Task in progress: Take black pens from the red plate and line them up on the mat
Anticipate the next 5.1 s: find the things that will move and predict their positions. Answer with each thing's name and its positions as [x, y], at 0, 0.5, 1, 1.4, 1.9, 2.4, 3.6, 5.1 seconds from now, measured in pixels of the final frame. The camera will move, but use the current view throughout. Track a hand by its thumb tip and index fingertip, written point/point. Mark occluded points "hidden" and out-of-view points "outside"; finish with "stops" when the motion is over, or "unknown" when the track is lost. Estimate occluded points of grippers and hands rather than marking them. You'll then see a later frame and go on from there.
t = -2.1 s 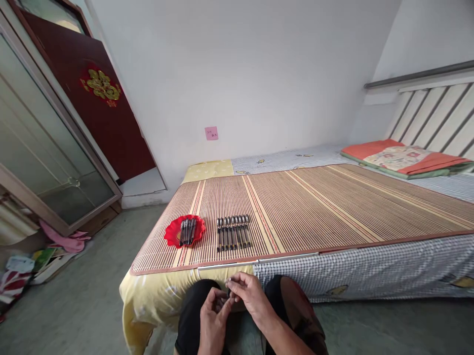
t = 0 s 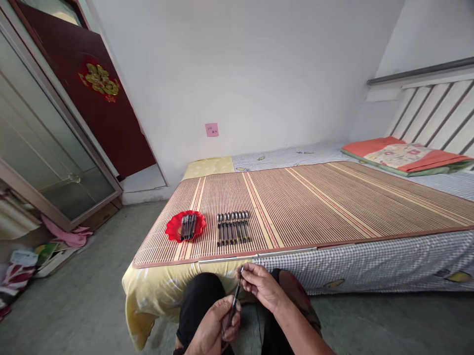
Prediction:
black pen: [234, 304] [228, 280] [230, 274] [236, 272] [255, 232] [252, 233] stops
thin pen refill: [240, 277] [249, 277] [241, 286] [238, 273] [256, 232] hidden hidden hidden
left hand: [233, 297]/[240, 309] [239, 284]/[238, 293] [234, 274]/[240, 283] [239, 276]/[243, 272] [208, 280]/[210, 277] stops
right hand: [239, 272]/[237, 274] [257, 257]/[254, 256] [239, 261]/[240, 265] [236, 261]/[238, 266] [250, 219]/[252, 220] [252, 223]/[252, 224] [257, 234]/[254, 231] [253, 231]/[253, 231]

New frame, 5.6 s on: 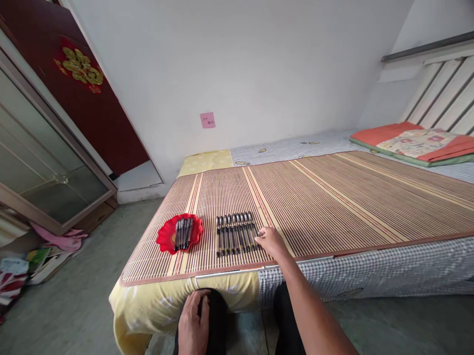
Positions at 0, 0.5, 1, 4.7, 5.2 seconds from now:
left hand: [206, 298]/[210, 294] [206, 298]/[210, 294] [206, 296]/[210, 294] [190, 308]/[190, 309] [192, 233]/[188, 233]

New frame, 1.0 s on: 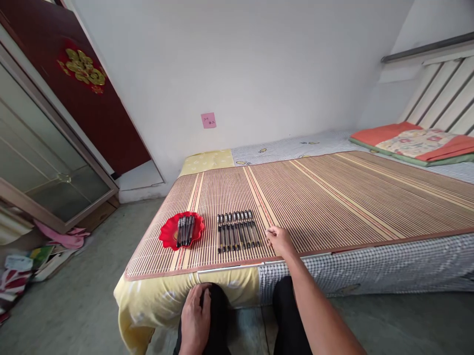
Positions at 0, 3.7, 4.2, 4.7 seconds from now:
black pen: hidden hidden [190, 226] [205, 231]
left hand: [208, 290]/[211, 288] [194, 298]/[193, 299] [194, 229]/[190, 230] [209, 237]/[203, 244]

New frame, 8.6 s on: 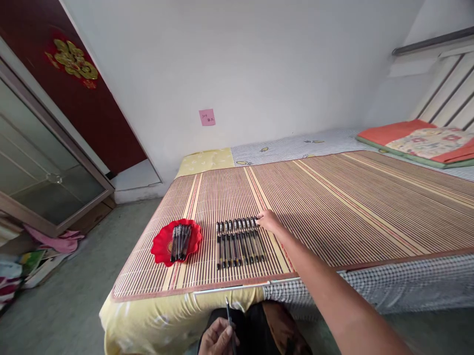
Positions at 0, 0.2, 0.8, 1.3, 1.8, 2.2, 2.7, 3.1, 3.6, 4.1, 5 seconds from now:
black pen: hidden [230, 317] [230, 318] [228, 320] [241, 336] [251, 353] outside outside outside outside outside
thin pen refill: hidden hidden hidden hidden hidden hidden hidden hidden hidden [265, 351] [289, 301]
right hand: [257, 222]/[256, 221] [257, 222]/[256, 221] [259, 221]/[256, 217] [260, 221]/[256, 217] [238, 323]/[242, 325] [250, 333]/[250, 339] [256, 340]/[248, 340] [253, 344]/[244, 345] [251, 347]/[243, 347] [266, 325]/[259, 320] [303, 283]/[296, 283]

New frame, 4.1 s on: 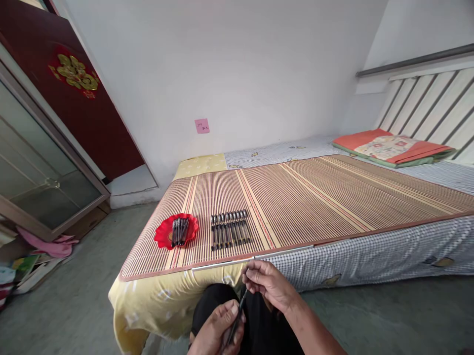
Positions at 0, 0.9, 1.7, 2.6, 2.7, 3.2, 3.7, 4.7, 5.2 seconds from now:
black pen: [237, 318] [228, 300] [227, 290] [232, 289] [230, 288] [238, 284] [259, 237] [252, 233] [252, 233]
thin pen refill: [245, 290] [262, 257] [248, 279] [246, 282] [245, 283] [240, 284] [259, 237] hidden hidden
left hand: [238, 303]/[241, 320] [233, 298]/[229, 311] [244, 295]/[238, 305] [242, 292]/[242, 299] [242, 290]/[244, 297] [240, 285]/[246, 291] [222, 301]/[225, 304] stops
right hand: [245, 272]/[242, 274] [271, 242]/[269, 246] [255, 253]/[251, 258] [251, 263]/[241, 267] [250, 261]/[240, 265] [236, 272]/[238, 282] [256, 218]/[256, 224] [256, 229]/[255, 226] [253, 233]/[253, 232]

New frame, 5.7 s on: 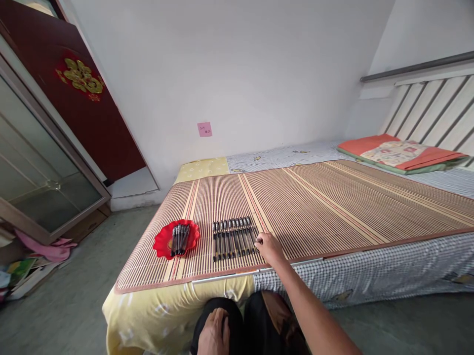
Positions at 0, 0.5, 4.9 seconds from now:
left hand: [224, 318]/[229, 320] [223, 318]/[228, 320] [195, 238]/[189, 245]

